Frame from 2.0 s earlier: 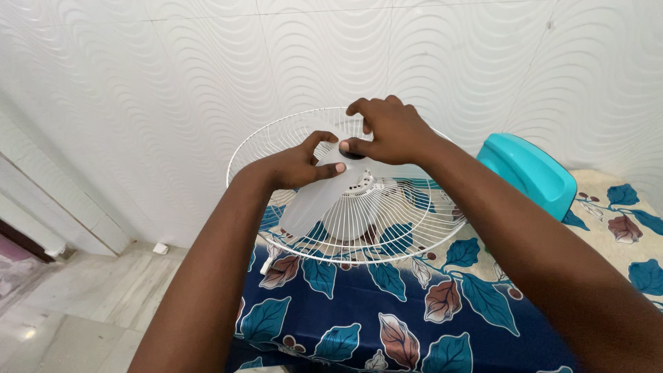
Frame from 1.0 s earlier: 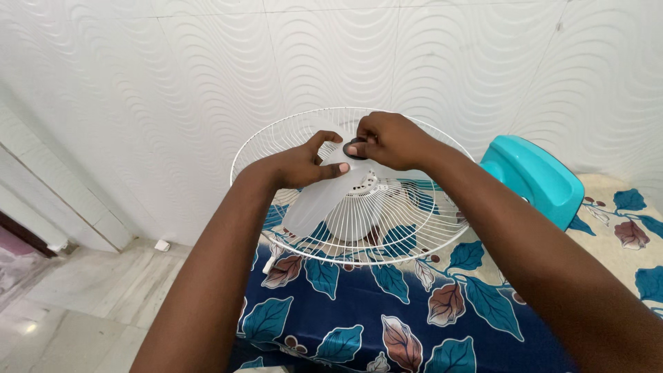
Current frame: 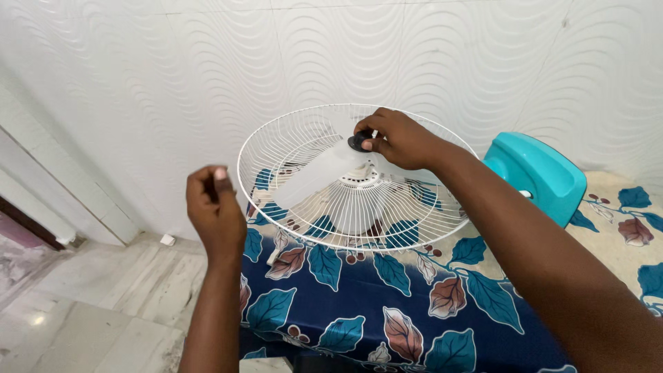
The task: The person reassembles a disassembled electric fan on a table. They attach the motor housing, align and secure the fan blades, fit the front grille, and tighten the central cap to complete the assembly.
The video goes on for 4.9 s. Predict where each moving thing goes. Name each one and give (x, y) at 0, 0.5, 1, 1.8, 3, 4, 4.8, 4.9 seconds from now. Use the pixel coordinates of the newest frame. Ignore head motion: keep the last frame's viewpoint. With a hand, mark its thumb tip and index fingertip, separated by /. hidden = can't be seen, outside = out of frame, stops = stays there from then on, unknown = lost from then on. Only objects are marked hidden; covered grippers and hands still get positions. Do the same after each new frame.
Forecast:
white and turquoise table fan: (396, 193) (396, 193) (388, 194) (386, 169) (439, 135) (411, 126) (395, 126) (389, 124)
black blade cap: (360, 141) (359, 139) (357, 145) (352, 116) (438, 121) (350, 132) hidden hidden
left hand: (227, 171)/(230, 171) (292, 254)/(278, 242) (355, 239)/(346, 217) (322, 236)/(308, 199) (285, 78)/(290, 82) (395, 205)/(378, 161) (379, 227)/(386, 215) (372, 223)/(377, 213)
right hand: (363, 146)/(356, 133) (363, 145)/(355, 128) (503, 160)/(492, 145) (457, 163)/(456, 140) (394, 186)/(414, 161) (389, 184)/(420, 172) (393, 187)/(430, 159) (390, 187)/(431, 161)

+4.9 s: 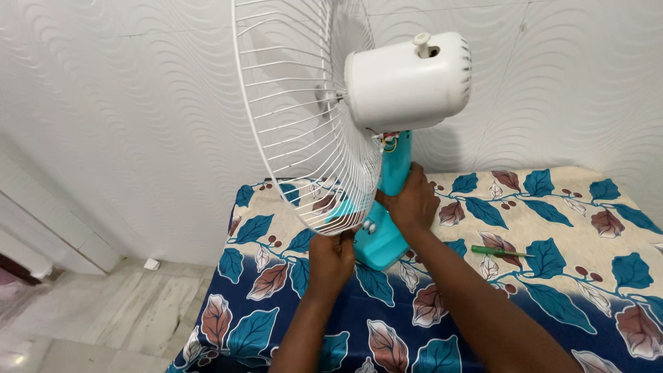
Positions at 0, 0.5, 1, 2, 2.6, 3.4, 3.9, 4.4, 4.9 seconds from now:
white and turquoise table fan: (367, 133) (367, 142) (361, 146) (369, 142) stops
small bolt with white knob: hidden hidden (377, 241) (430, 149) (428, 143) (419, 139) (415, 147) stops
left hand: (355, 230)/(360, 220) (375, 238)/(373, 226) (367, 230)/(365, 224) (377, 244)/(374, 228) (384, 246)/(384, 228) stops
right hand: (374, 193)/(411, 165) (387, 205)/(414, 169) (383, 249)/(387, 240) (424, 158)/(424, 138) (420, 153)/(422, 131) (413, 147)/(425, 128) (419, 138)/(424, 138) (416, 138)/(422, 138) (414, 141)/(419, 150)

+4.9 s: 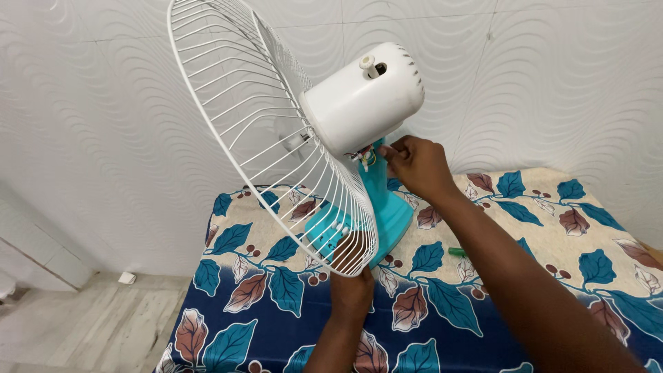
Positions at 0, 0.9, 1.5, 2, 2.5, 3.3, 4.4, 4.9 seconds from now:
white and turquoise table fan: (345, 149) (345, 150) (346, 145) (348, 141) (350, 138) (368, 131) (360, 137) (361, 138)
black blade cap: hidden hidden hidden (292, 158) (292, 158) (318, 105) (307, 137) (310, 138)
left hand: (362, 255)/(364, 235) (364, 256)/(366, 236) (376, 256)/(384, 229) (396, 249)/(403, 227) (399, 246)/(408, 219) (416, 232)/(420, 209) (419, 236)/(423, 213) (423, 235)/(426, 211)
right hand: (387, 147)/(393, 156) (386, 149)/(398, 151) (386, 148)/(392, 150) (390, 152)/(397, 143) (392, 151)/(395, 143) (394, 172)/(394, 160) (398, 186)/(397, 175) (405, 183)/(405, 172)

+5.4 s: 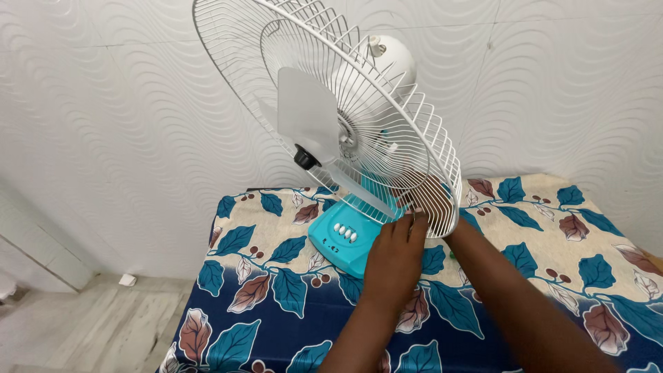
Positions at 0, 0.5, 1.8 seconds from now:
left hand: (414, 243)/(422, 214) (396, 260)/(401, 226) (295, 274)/(326, 249)
right hand: (398, 191)/(397, 182) (412, 233)/(412, 226) (450, 250)/(407, 249)

